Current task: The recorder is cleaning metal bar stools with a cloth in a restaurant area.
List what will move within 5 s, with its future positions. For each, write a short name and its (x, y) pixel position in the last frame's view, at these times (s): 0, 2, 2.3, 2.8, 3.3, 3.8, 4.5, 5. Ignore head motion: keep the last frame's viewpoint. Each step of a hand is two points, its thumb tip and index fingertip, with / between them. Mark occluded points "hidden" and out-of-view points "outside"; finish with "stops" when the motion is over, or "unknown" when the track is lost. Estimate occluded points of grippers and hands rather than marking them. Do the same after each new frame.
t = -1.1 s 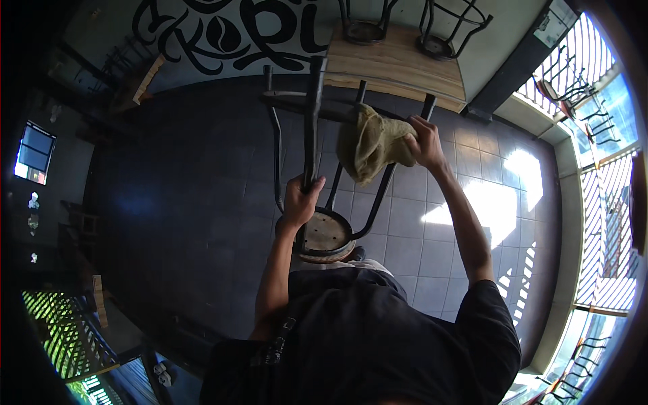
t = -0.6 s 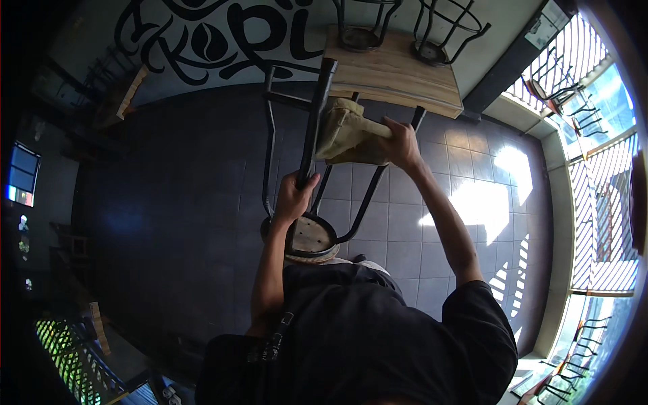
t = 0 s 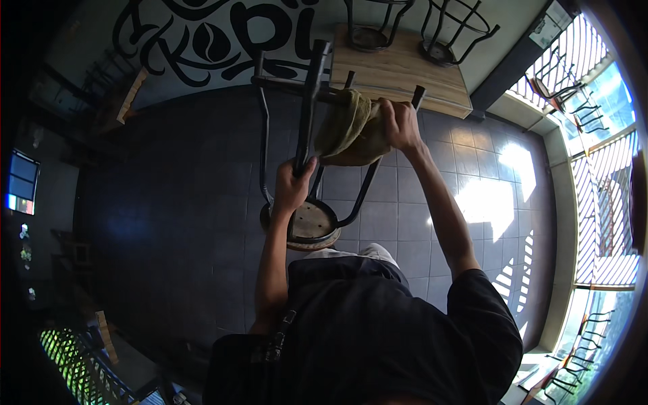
black metal bar stool: (322, 152) (346, 161) (353, 167) (351, 182) (371, 166) (387, 106) (410, 69) (410, 64)
olive-yellow cleaning cloth: (354, 129) (379, 123) (356, 118) (403, 175) (440, 110) (438, 146) (448, 113) (440, 100)
left hand: (314, 160)/(305, 180) (332, 163)/(323, 188) (343, 166)/(333, 190) (356, 188)/(345, 205) (354, 163)/(346, 186) (380, 112)/(363, 130) (384, 60)/(376, 73) (375, 58)/(369, 68)
right hand: (380, 103)/(382, 109) (409, 108)/(409, 98) (365, 116)/(371, 98) (402, 149)/(403, 137) (472, 99)/(460, 108) (445, 119)/(446, 114) (441, 101)/(445, 98) (432, 92)/(430, 85)

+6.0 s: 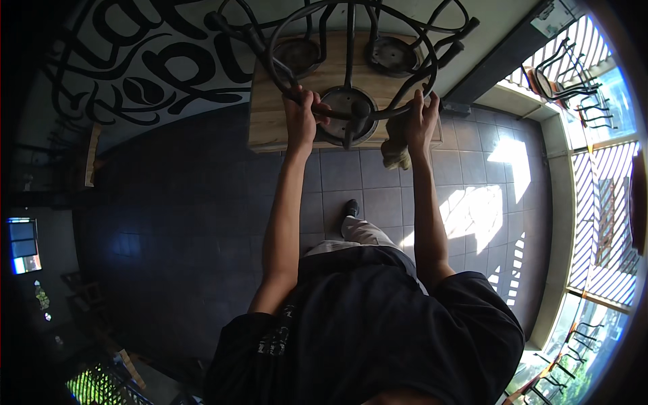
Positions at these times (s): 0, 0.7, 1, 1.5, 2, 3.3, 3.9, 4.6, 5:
black metal bar stool: (349, 83) (372, 61) (372, 61) (372, 61) (372, 61) (372, 61) (372, 61) (372, 61) hidden
olive-yellow cleaning cloth: (397, 142) (339, 194) (303, 227) (232, 244) (201, 229) (86, 211) (81, 198) (93, 202) (84, 234)
left hand: (308, 90)/(303, 84) (338, 202)/(338, 182) (302, 226)/(301, 215) (226, 240)/(226, 232) (180, 236)/(176, 220) (73, 206)/(75, 206) (80, 214)/(82, 215) (93, 224)/(96, 222) (85, 239)/(83, 239)
right hand: (420, 91)/(423, 88) (333, 166)/(337, 162) (284, 192)/(287, 189) (239, 235)/(227, 222) (199, 223)/(187, 218) (77, 206)/(78, 203) (82, 182)/(81, 179) (87, 172)/(87, 175) (81, 223)/(82, 227)

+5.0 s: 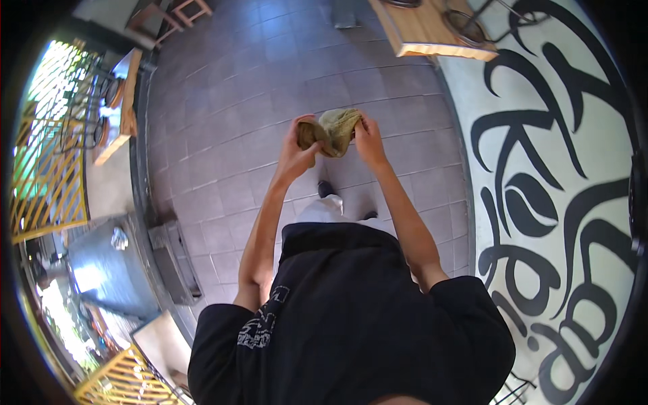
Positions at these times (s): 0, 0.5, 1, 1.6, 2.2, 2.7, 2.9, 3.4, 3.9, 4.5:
olive-yellow cleaning cloth: (330, 132) (283, 116) (387, 106) (474, 114) (504, 82) (505, 43) (499, 43) (494, 36) (501, 45) (512, 66)
dark metal bar stool: (484, 20) (484, 20) (484, 20) (484, 20) (484, 20) (484, 20) (479, 7) (481, 10) (483, 18) (492, 38)
left hand: (318, 138)/(314, 122) (267, 109)/(264, 110) (349, 130)/(355, 112) (435, 126)/(438, 117) (461, 73)/(466, 68) outside outside outside outside outside/(470, 1)
right hand: (354, 115)/(343, 115) (315, 88)/(308, 97) (419, 107)/(417, 95) (505, 127)/(492, 108) (518, 97)/(512, 86) (531, 44)/(520, 39) (526, 28)/(516, 27) (523, 30)/(514, 30) (527, 40)/(520, 40) (539, 65)/(532, 63)

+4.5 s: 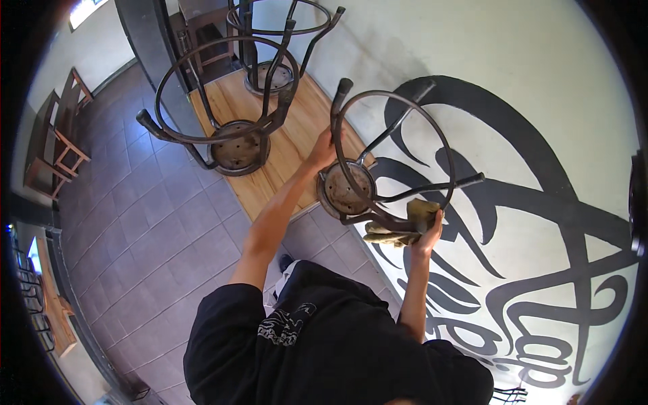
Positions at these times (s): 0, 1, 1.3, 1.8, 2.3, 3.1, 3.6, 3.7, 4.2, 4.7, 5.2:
olive-yellow cleaning cloth: (405, 225) (423, 307) (394, 339) (330, 352) (256, 338) (258, 364) (295, 358) (297, 355) (300, 381) (322, 386) outside
dark metal bar stool: (377, 170) (375, 288) (346, 326) (266, 384) (225, 390) (220, 388) (237, 372) (242, 372) (259, 394) outside outside
left hand: (345, 134)/(343, 136) (369, 286)/(357, 288) (326, 341)/(316, 343) outside outside outside outside outside outside outside outside
right hand: (442, 212)/(432, 205) (445, 310)/(439, 293) (420, 338)/(415, 321) (320, 356)/(316, 358) (256, 334)/(251, 329) (255, 360)/(253, 353) (297, 350)/(301, 342) (311, 342)/(314, 332) (301, 376)/(300, 368) (316, 391)/(321, 379) outside

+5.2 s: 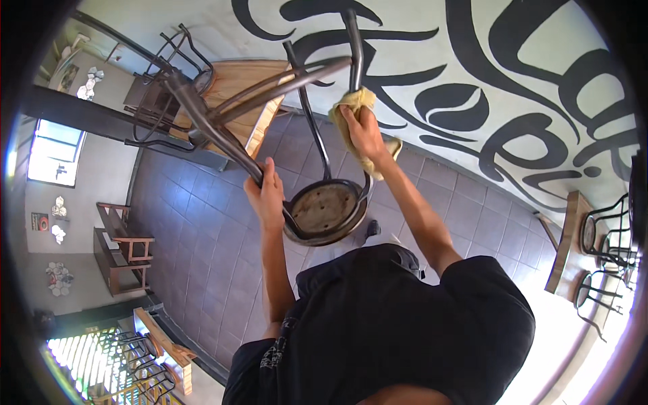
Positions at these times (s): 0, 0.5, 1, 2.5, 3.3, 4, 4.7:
olive-yellow cleaning cloth: (356, 124) (366, 163) (378, 178) (387, 43) (361, 33) (373, 91) (352, 112)
dark metal bar stool: (304, 144) (304, 136) (320, 123) (314, 128) (299, 124) (309, 125) (310, 133)
left hand: (270, 158)/(271, 179) (282, 145)/(279, 163) (292, 130)/(290, 152) (301, 144)/(299, 167) (285, 140)/(279, 163) (305, 141)/(300, 156) (295, 142)/(292, 159)
right hand: (344, 110)/(351, 116) (358, 143)/(360, 143) (366, 175)/(370, 169) (401, 32)/(388, 28) outside/(351, 9) (375, 76)/(366, 75) (354, 100)/(355, 102)

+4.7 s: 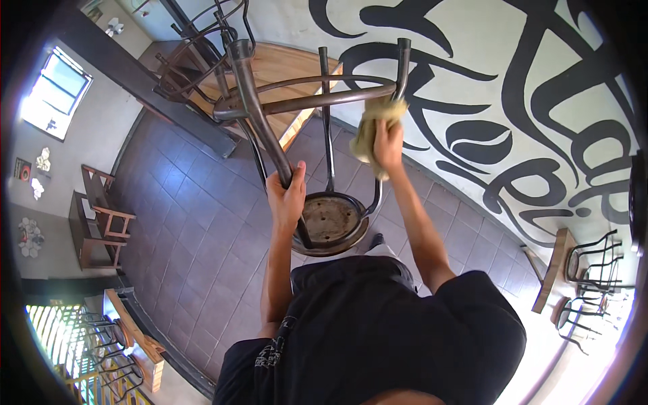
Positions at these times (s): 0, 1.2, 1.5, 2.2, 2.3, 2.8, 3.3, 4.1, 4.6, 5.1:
olive-yellow cleaning cloth: (375, 130) (361, 144) (366, 203) (374, 209) (374, 193) (385, 207) (391, 166) (347, 210) (358, 168) (384, 166)
dark metal bar stool: (322, 154) (316, 156) (321, 153) (334, 158) (333, 161) (352, 172) (342, 186) (279, 189) (306, 178) (333, 184)
left hand: (302, 162)/(296, 183) (303, 163)/(298, 185) (303, 160)/(297, 182) (322, 162)/(319, 188) (320, 166)/(318, 192) (331, 177)/(328, 198) (327, 193)/(322, 213) (286, 198)/(287, 221) (293, 190)/(290, 216) (320, 191)/(318, 213)
right hand: (380, 116)/(380, 118) (368, 125)/(365, 130) (368, 191)/(366, 191) (371, 192)/(372, 196) (372, 165)/(367, 169) (382, 200)/(382, 203) (395, 146)/(391, 155) (351, 199)/(354, 202) (363, 158)/(364, 161) (393, 140)/(387, 149)

